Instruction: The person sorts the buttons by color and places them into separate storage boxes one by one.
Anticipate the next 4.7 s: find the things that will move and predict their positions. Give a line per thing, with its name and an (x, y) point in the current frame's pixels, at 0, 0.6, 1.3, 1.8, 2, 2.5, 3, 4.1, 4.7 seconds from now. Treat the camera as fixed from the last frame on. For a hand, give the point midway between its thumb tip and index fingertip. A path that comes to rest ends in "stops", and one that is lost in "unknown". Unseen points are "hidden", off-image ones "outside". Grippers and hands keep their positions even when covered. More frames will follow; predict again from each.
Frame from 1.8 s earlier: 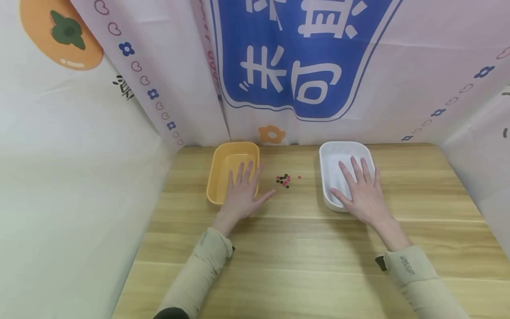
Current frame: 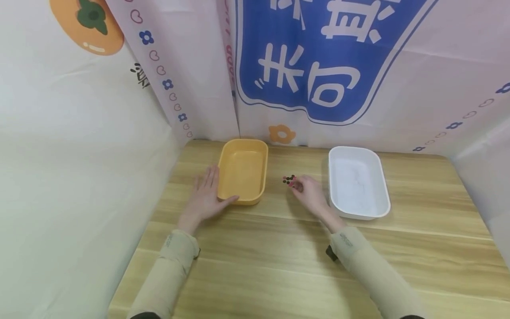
small black button: (284, 182) (284, 182) (284, 183) (283, 181) (281, 179) (262, 178) (251, 179) (252, 197) (252, 197)
right hand: (284, 187) (278, 181) (279, 183) (276, 181) (274, 180) (254, 179) (243, 181) (283, 173) (281, 178)

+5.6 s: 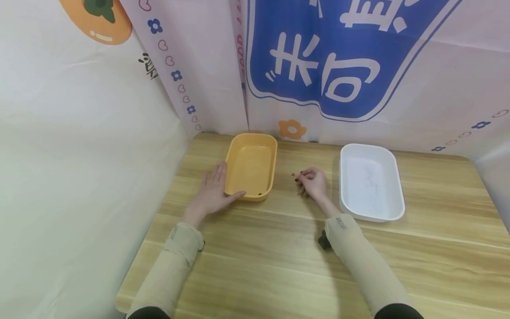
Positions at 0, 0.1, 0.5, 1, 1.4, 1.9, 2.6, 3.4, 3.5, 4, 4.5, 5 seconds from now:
small black button: (299, 176) (299, 176) (298, 175) (294, 170) (284, 171) (274, 174) (264, 188) stops
right hand: (292, 175) (292, 176) (291, 176) (285, 172) (275, 172) (266, 175) (260, 177) (287, 183) (290, 183) (293, 186) (294, 186) (291, 182)

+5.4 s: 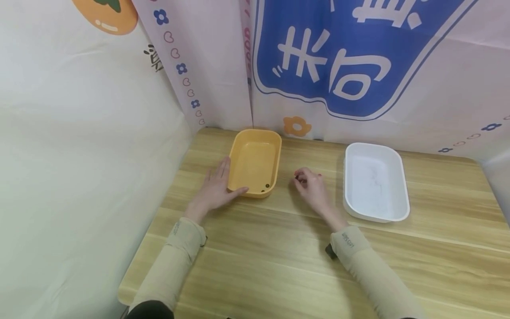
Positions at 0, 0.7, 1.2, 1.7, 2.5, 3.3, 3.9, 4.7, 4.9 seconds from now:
small black button: (296, 178) (282, 176) (272, 177) (270, 180) (267, 185) stops
right hand: (287, 177) (274, 176) (263, 177) (256, 178) (290, 174) stops

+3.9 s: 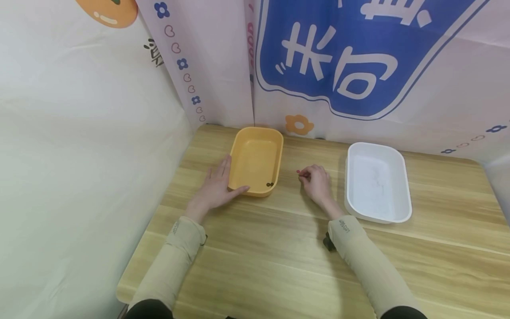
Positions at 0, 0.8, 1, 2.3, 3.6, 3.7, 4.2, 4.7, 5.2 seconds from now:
small black button: (301, 176) (302, 175) (301, 175) (280, 173) (270, 187) stops
right hand: (293, 177) (294, 174) (294, 175) (271, 174) (277, 172) (281, 171) (296, 169) stops

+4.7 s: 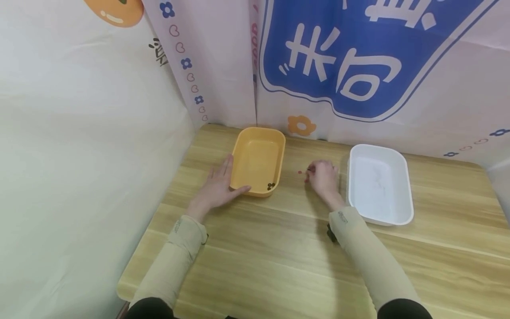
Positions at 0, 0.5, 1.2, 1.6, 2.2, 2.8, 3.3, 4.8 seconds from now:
small black button: (309, 169) (308, 171) (305, 174) (303, 176) (302, 177) (293, 177) (282, 180) (260, 190)
right hand: (300, 171) (300, 170) (297, 174) (295, 178) (295, 177) (285, 179) (273, 180) (258, 173)

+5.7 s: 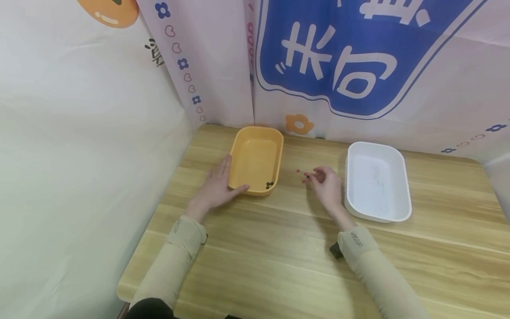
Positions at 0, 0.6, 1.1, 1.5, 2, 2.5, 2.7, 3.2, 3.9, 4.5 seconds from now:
small black button: (308, 175) (308, 176) (308, 176) (309, 175) (309, 174) (300, 170) (294, 170) (284, 173) (275, 176) (268, 177)
right hand: (304, 173) (300, 177) (299, 178) (301, 176) (302, 175) (292, 171) (286, 171) (276, 173) (264, 173) (293, 168)

